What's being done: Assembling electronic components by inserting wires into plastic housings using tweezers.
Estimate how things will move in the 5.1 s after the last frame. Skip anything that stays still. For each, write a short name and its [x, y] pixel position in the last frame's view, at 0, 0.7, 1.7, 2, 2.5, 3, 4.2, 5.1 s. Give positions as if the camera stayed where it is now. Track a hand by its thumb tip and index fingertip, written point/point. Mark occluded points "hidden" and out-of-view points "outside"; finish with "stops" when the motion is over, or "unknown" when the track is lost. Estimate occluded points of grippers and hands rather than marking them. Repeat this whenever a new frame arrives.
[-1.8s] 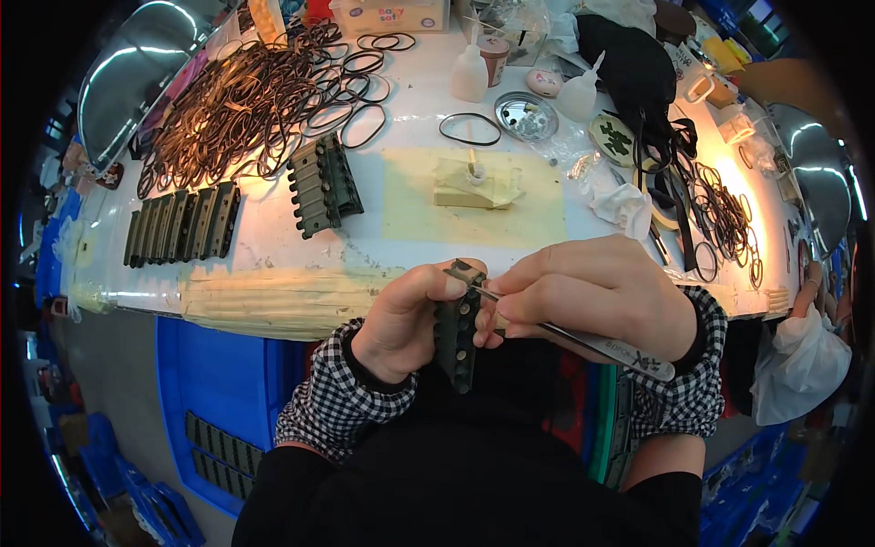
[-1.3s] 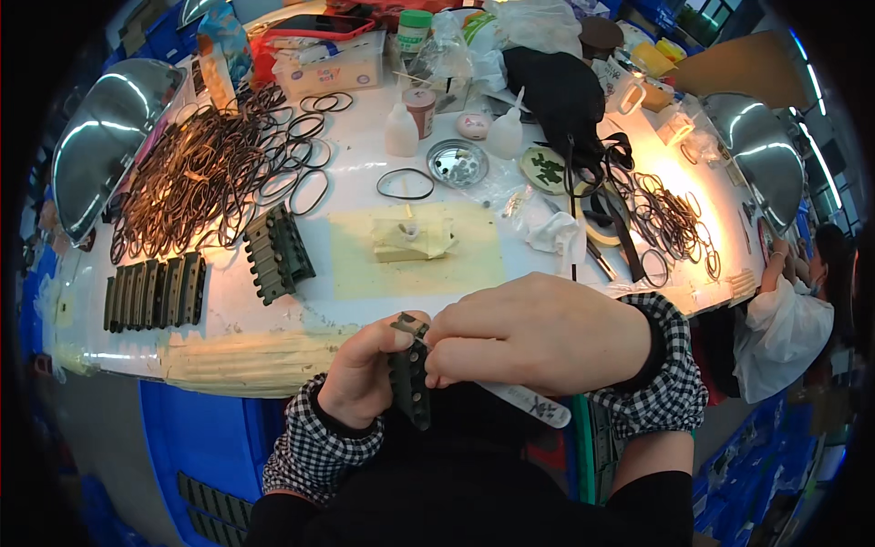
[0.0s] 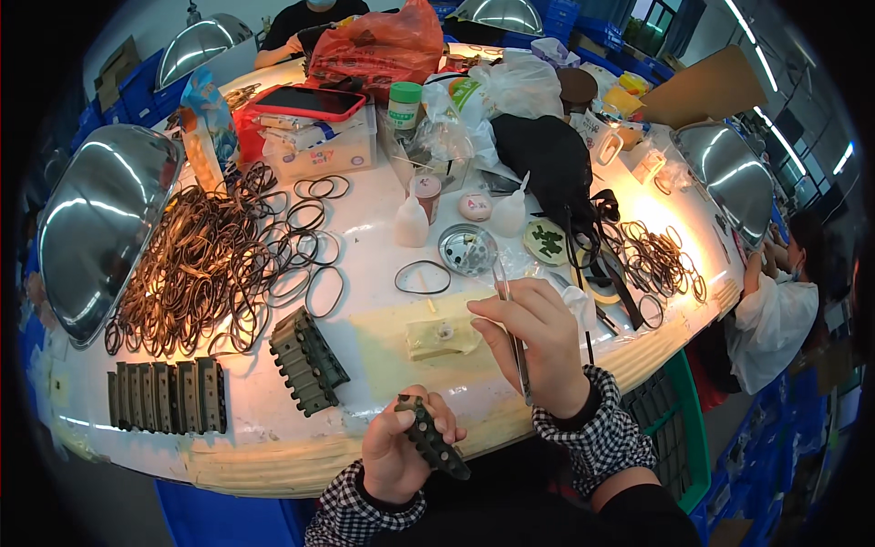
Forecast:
green toy tank chassis: [432, 438] [430, 431] [430, 437] [430, 438] [430, 438] [429, 437] [422, 423] [385, 433]
metal tweezers: [514, 335] [479, 339] [484, 368] [483, 369] [485, 368] [518, 350] [501, 388] [489, 334]
thin glue applicator needle: [435, 312] hidden [442, 374] [442, 374] [443, 374] [457, 345] [459, 397] [450, 322]
left hand: [402, 412]/[421, 413] [402, 399]/[420, 404] [396, 411]/[436, 385] [395, 412]/[435, 385] [394, 412]/[434, 386] [395, 409]/[418, 411] [438, 422]/[418, 414] [378, 425]/[383, 411]
right hand: [484, 323]/[484, 305] [450, 332]/[455, 322] [452, 362]/[444, 365] [454, 361]/[446, 366] [455, 359]/[449, 366] [473, 330]/[475, 330] [459, 395]/[460, 388] [460, 317]/[464, 312]

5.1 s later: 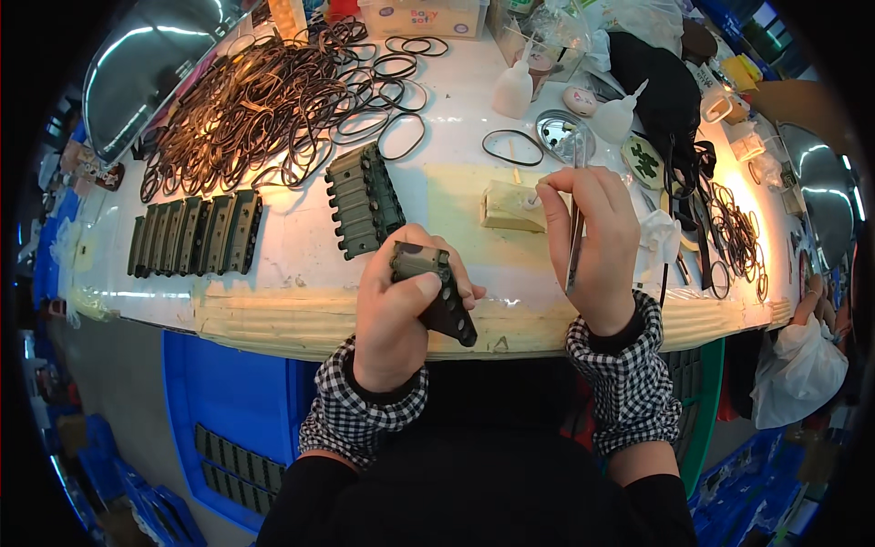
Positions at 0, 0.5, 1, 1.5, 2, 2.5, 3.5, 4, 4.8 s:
green toy tank chassis: [436, 293] [436, 326] [374, 330] [389, 312] [395, 312] [393, 312] [395, 316] stops
metal tweezers: [577, 219] [595, 285] [576, 365] [335, 100] hidden hidden hidden hidden [263, 120]
left hand: [433, 279]/[440, 268] [396, 272]/[430, 282] [325, 282]/[356, 283] [372, 300]/[398, 295] [384, 308]/[404, 303] [380, 302]/[399, 295] [381, 299]/[399, 293] [384, 308]/[403, 300] [393, 317]/[407, 307]
right hand: [549, 192]/[557, 185] [550, 256]/[560, 217] [498, 301]/[494, 232] [348, 74]/[341, 72] [271, 72]/[270, 72] [308, 73]/[301, 67] [311, 57]/[318, 43] [304, 57]/[318, 49] [273, 98]/[255, 105]

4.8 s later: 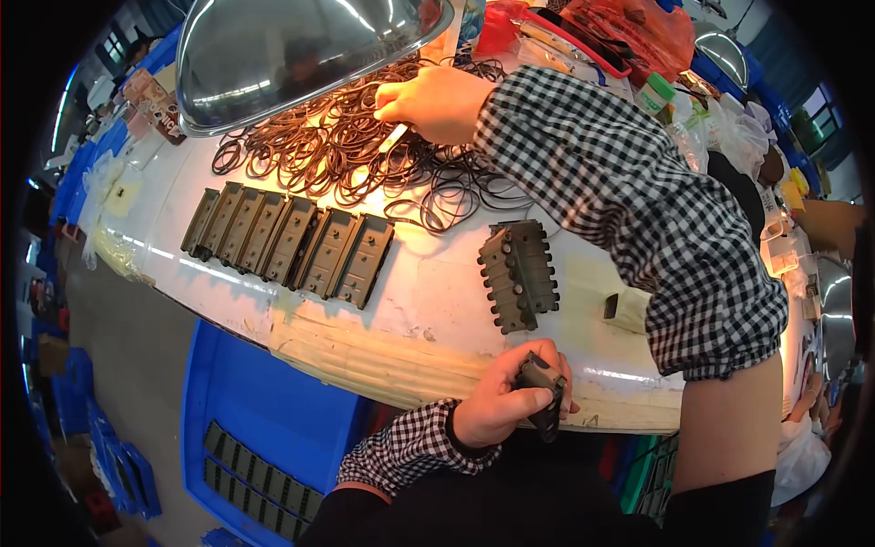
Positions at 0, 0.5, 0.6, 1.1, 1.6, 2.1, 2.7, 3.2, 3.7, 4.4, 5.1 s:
green toy tank chassis: [543, 394] [543, 393] [529, 397] [537, 418] [527, 421] [539, 420] [552, 432] [556, 431] [545, 432] [558, 432] [572, 391]
metal tweezers: [395, 135] [572, 118] [638, 123] [683, 314] [666, 345] [661, 354] [671, 362] [663, 370] [681, 370] [673, 384] [675, 400]
black rubber track loop: hidden [552, 166] [572, 199] [600, 378] [596, 382] [610, 393] [597, 408] [600, 413] [603, 407] [607, 417] [629, 367]
left hand: [547, 395]/[546, 383] [537, 381]/[546, 373] [512, 384]/[523, 373] [510, 399]/[532, 389] [487, 375]/[521, 380] [508, 387]/[534, 384] [537, 404]/[550, 403] [543, 402]/[549, 401] [524, 395]/[544, 399] [556, 428]/[555, 408] [574, 385]/[579, 342]
right hand: [415, 118]/[389, 115] [541, 135]/[546, 121] [575, 163]/[574, 146] [630, 336]/[610, 320] [621, 358]/[606, 347] [617, 357]/[604, 345] [627, 368]/[607, 362] [622, 376]/[598, 370] [643, 375]/[617, 364] [636, 397]/[609, 390] [634, 380]/[630, 368]

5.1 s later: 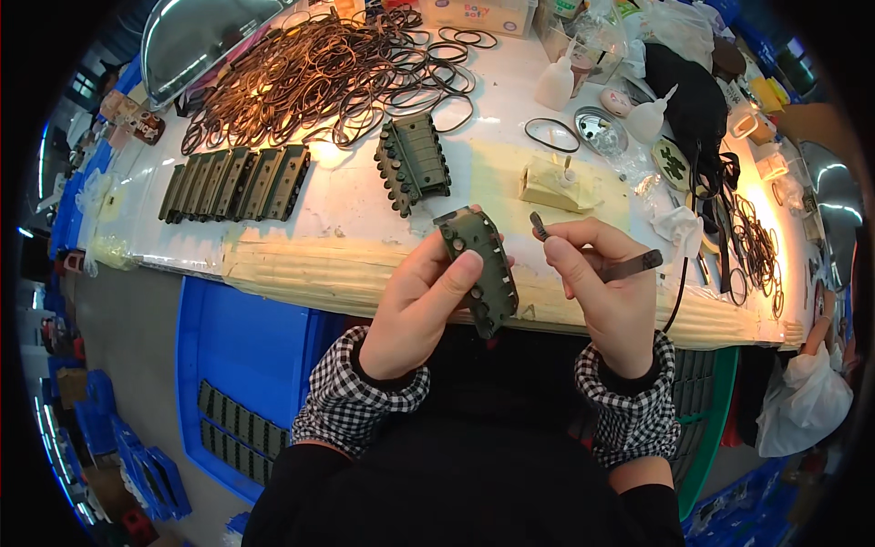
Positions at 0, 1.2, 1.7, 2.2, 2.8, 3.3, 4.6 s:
green toy tank chassis: [480, 269] [479, 244] [477, 243] [481, 242] [473, 242] [478, 242] [460, 227]
metal tweezers: [618, 271] [571, 190] [560, 190] [555, 210] [531, 242] [529, 242] [450, 316]
black rubber track loop: [541, 232] [506, 212] [501, 208] [507, 208] [503, 203] [506, 206] [486, 207]
left hand: [469, 255]/[485, 219] [507, 265]/[457, 189] [507, 259]/[456, 192] [510, 257]/[461, 194] [495, 258]/[459, 190] [496, 264]/[462, 191] [455, 268]/[448, 209]
right hand: [551, 247]/[546, 235] [507, 199]/[506, 207] [501, 194]/[504, 207] [504, 209]/[511, 223] [495, 239]/[511, 239] [499, 249]/[519, 243] [463, 255]/[481, 259]

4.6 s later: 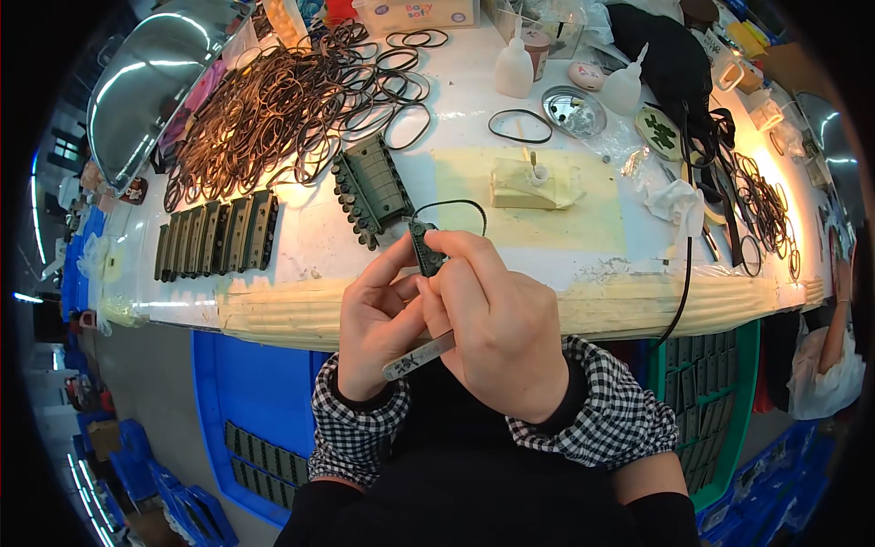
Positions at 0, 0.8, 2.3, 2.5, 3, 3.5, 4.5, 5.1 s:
green toy tank chassis: [428, 253] [443, 296] [449, 308] [451, 308] [452, 308] [451, 307] [452, 275] [447, 294]
metal tweezers: [427, 351] [521, 269] [555, 260] [558, 257] [561, 256] [569, 274] [559, 292] [554, 305]
black rubber track loop: [453, 226] [451, 276] [479, 294] [480, 294] [477, 294] [476, 294] [476, 290] [477, 301]
left hand: [432, 295]/[418, 231] [419, 319]/[452, 260] [426, 308]/[470, 284] [427, 309]/[473, 287] [425, 309]/[472, 293] [424, 310]/[472, 287] [438, 294]/[456, 254] [455, 299]/[461, 250]
right hand: [432, 285]/[450, 287] [458, 249]/[430, 211] [491, 251]/[492, 246] [490, 250]/[489, 246] [489, 247]/[491, 247] [493, 257]/[487, 244] [487, 261]/[479, 252] [484, 271]/[479, 260]

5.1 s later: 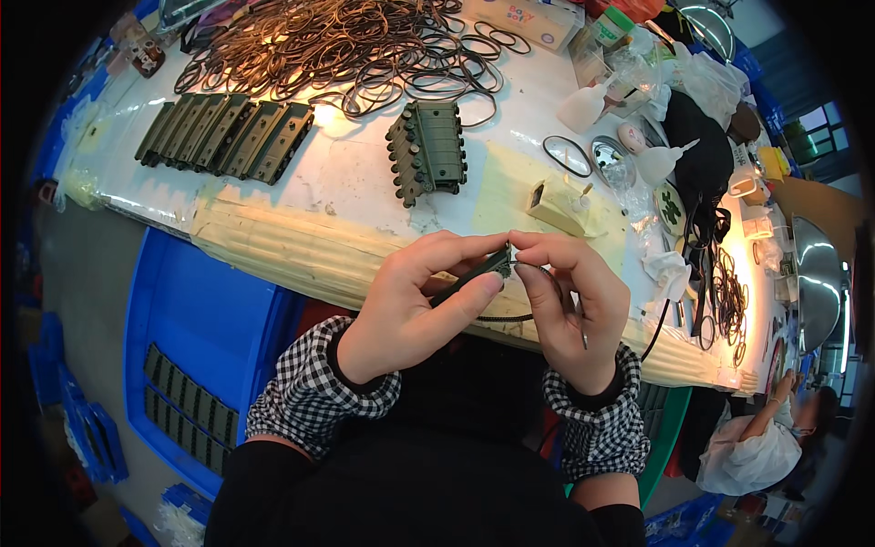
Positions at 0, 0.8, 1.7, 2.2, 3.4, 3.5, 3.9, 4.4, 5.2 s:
green toy tank chassis: [476, 275] [497, 271] [487, 300] [495, 285] [508, 258] [509, 261] [509, 257] [510, 258] [509, 283]
metal tweezers: [578, 315] [566, 330] [561, 331] [566, 323] [536, 357] [526, 370] [525, 410] [563, 331] [613, 312]
black rubber track loop: [506, 290] [508, 297] [510, 294] [518, 281] [518, 264] [518, 267] [515, 261] [516, 260] [515, 285]
left hand: [484, 282]/[501, 239] [497, 281]/[506, 246] [496, 268]/[511, 235] [503, 244]/[514, 228] [514, 215]/[516, 200] [517, 215]/[520, 200] [513, 214]/[517, 202] [509, 220]/[515, 197] [514, 273]/[511, 211]
right hand: [523, 266]/[528, 254] [520, 275]/[528, 266] [524, 279]/[521, 257] [534, 284]/[533, 260] [513, 323]/[519, 313] [513, 324]/[520, 317] [511, 355]/[515, 336] [506, 317]/[526, 309] [566, 281]/[554, 272]

